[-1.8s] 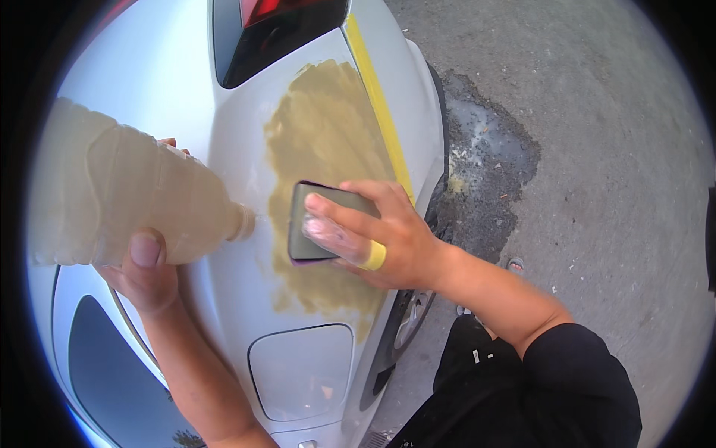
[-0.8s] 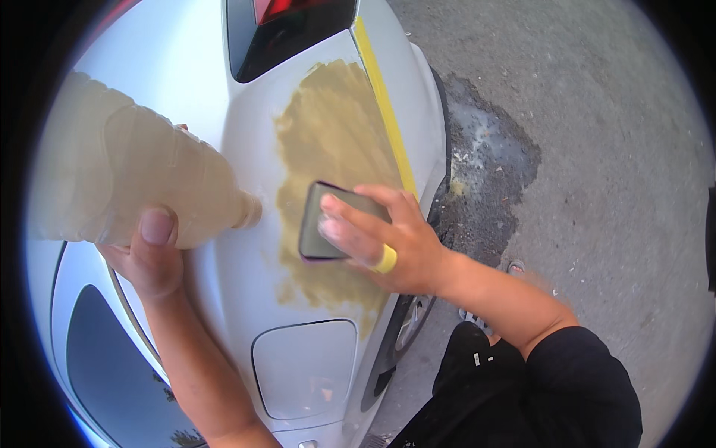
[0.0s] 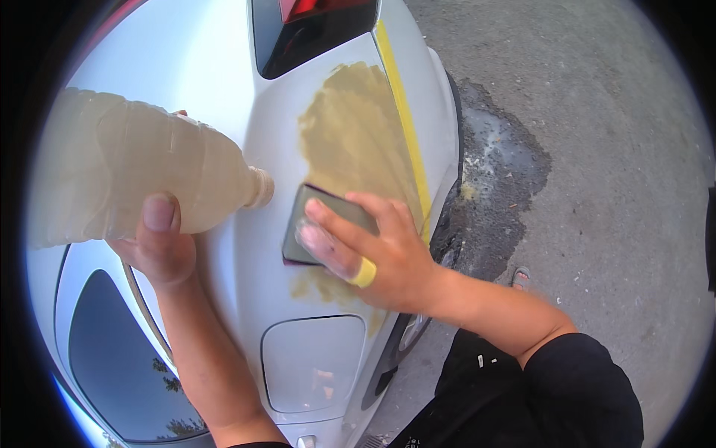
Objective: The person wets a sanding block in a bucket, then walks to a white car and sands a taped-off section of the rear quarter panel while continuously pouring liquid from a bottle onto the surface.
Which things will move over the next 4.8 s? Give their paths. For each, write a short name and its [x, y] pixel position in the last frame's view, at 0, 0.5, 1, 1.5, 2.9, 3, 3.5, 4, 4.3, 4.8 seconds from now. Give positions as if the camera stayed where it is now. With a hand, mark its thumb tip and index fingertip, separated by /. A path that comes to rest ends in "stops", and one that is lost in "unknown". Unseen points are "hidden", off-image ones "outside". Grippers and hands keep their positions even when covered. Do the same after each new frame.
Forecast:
clear plastic bottle of cloudy liquid: [148, 170] [142, 179] [141, 196] [146, 191] [129, 193] [125, 197] [126, 201] [139, 191] [143, 196] [150, 187]
gray and purple sanding block: [323, 228] [352, 248] [343, 202] [352, 102] [356, 97] [331, 137] [354, 219] [363, 145] [385, 238] [391, 226]
left hand: [165, 196]/[133, 112] [164, 199]/[128, 122] [182, 212]/[132, 135] [185, 210]/[131, 135] [161, 204]/[118, 134] [161, 209]/[120, 135] [169, 212]/[122, 132] [184, 211]/[138, 125] [189, 216]/[141, 132] [189, 213]/[149, 126]
right hand: [345, 268]/[319, 253] [352, 262]/[336, 226] [345, 227]/[337, 174] [336, 166]/[342, 104] [335, 157]/[348, 82] [323, 184]/[331, 107] [361, 256]/[341, 221] [358, 187]/[363, 129] [380, 265]/[376, 228] [382, 255]/[397, 199]

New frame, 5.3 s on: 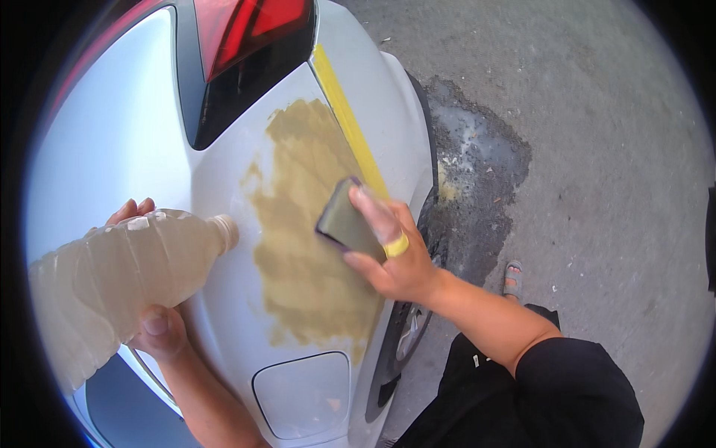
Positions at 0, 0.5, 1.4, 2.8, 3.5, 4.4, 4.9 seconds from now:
gray and purple sanding block: [352, 221] [312, 134] [310, 166] [314, 102] [320, 111] [338, 193] [326, 161]
left hand: [156, 308]/[99, 213] [165, 324]/[88, 215] [149, 316]/[83, 214] [157, 321]/[84, 217] [161, 315]/[87, 213] [168, 329]/[79, 227] [168, 326]/[82, 225]
right hand: [352, 255]/[358, 193] [318, 175]/[316, 99] [317, 213]/[306, 142] [312, 147]/[312, 84] [318, 158]/[320, 95] [337, 228]/[333, 165] [329, 204]/[325, 134]

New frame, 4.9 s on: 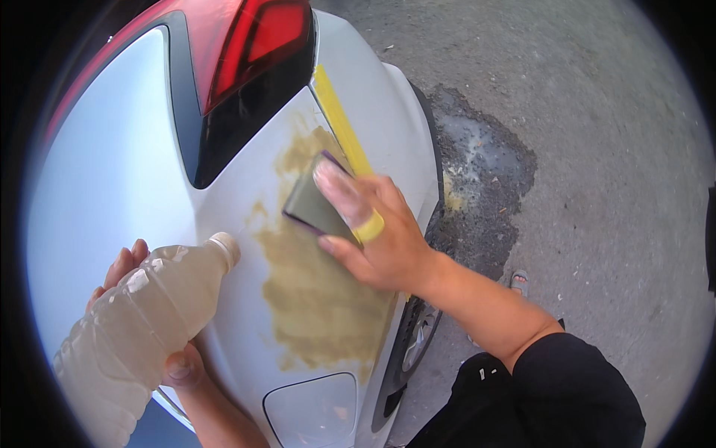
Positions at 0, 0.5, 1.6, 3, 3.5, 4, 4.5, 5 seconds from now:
clear plastic bottle of cloudy liquid: [143, 323] [146, 324] [156, 330] [149, 327] [144, 327] [147, 321] [140, 323] [141, 319]
gray and purple sanding block: [323, 199] [309, 153] [351, 217] [322, 165] [339, 208] [310, 131] [336, 197] [345, 204]
left hand: [186, 368]/[93, 270] [190, 374]/[95, 274] [187, 387]/[97, 294] [174, 394]/[90, 295] [171, 395]/[89, 294] [178, 386]/[91, 287] [163, 385]/[86, 287] [169, 384]/[86, 281]
right hand: [329, 239]/[321, 175] [308, 196]/[309, 133] [344, 253]/[354, 199] [318, 209]/[330, 148] [332, 249]/[343, 184] [307, 176]/[311, 117] [333, 234]/[334, 178] [344, 248]/[351, 187]

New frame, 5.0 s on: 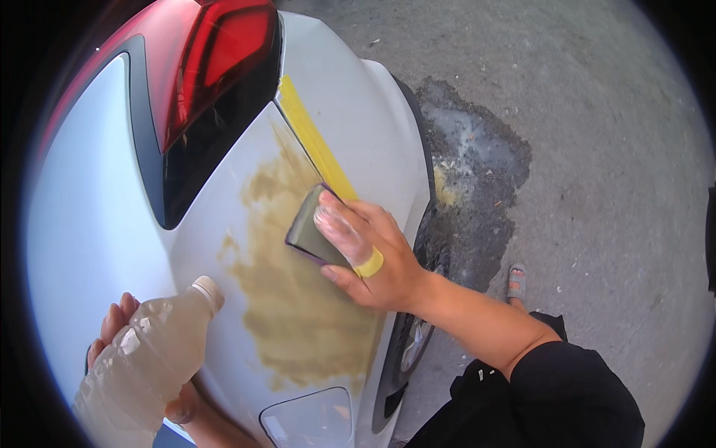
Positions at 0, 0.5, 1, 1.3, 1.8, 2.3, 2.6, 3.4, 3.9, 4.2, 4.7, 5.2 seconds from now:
gray and purple sanding block: [323, 228] [333, 235] [345, 247] [371, 272] [378, 285] [364, 261] [382, 286] [365, 274] [368, 282] [325, 233] [351, 266] [358, 267]
left hand: [177, 412]/[92, 325] [167, 412]/[94, 313] [165, 408]/[92, 299] [163, 412]/[92, 301] [151, 436]/[81, 313] [139, 436]/[83, 308] [142, 435]/[84, 308] [144, 431]/[85, 308] [150, 431]/[87, 313] unknown
right hand: [327, 270]/[327, 214] [335, 271]/[331, 228] [345, 279]/[344, 237] [363, 302]/[371, 255] [374, 315]/[380, 277] [361, 294]/[365, 252] [373, 312]/[378, 273] [360, 304]/[361, 262] [364, 316]/[363, 278] [332, 276]/[331, 224] [352, 304]/[352, 264] [353, 299]/[357, 256]

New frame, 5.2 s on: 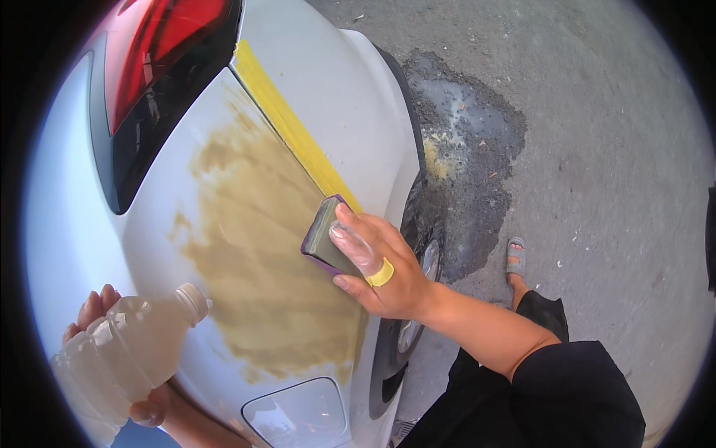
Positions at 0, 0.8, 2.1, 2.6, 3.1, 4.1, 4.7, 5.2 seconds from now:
clear plastic bottle of cloudy liquid: [123, 349] [121, 353] [107, 369] [99, 378] [95, 371] [87, 365] [104, 358] [115, 356]
gray and purple sanding block: [338, 239] [334, 226] [267, 220] [275, 252] [294, 293] [266, 321] [278, 202] [275, 205]
left hand: [135, 417]/[74, 309] [126, 422]/[68, 304] [125, 447]/[53, 289] outside/[49, 288] [125, 436]/[55, 295] [119, 421]/[57, 292] [124, 416]/[68, 284] [116, 422]/[64, 292]
right hand: [336, 275]/[335, 227] [336, 268]/[333, 214] [297, 277]/[248, 229] [299, 298]/[263, 278] [321, 329]/[290, 304] [283, 342]/[245, 306] [288, 246]/[268, 183] [291, 260]/[277, 191]

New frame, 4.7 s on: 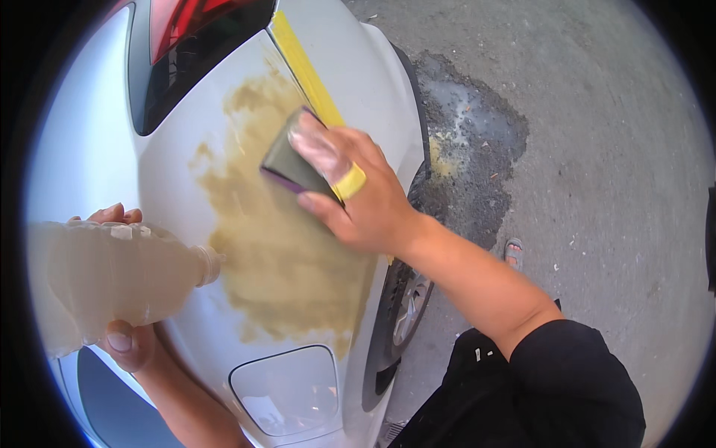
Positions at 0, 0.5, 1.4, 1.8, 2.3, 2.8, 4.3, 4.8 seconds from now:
clear plastic bottle of cloudy liquid: [114, 278] [125, 283] [138, 284] [136, 282] [139, 282] [140, 288] stops
gray and purple sanding block: [304, 158] [301, 160] [319, 179] [299, 171] [285, 162] [320, 212] [349, 207] [310, 163]
left hand: [122, 330]/[89, 210] [110, 340]/[81, 221] [117, 346]/[88, 221] [111, 345]/[86, 220] [119, 344]/[89, 221] [125, 344]/[90, 228] [110, 360]/[88, 237] [115, 357]/[85, 238]
right hand: [307, 200]/[299, 140] [308, 213]/[307, 145] [318, 222]/[320, 162] [313, 225]/[307, 167] [304, 222]/[295, 163] [328, 254]/[321, 199] [345, 241]/[349, 192] [312, 207]/[314, 151]

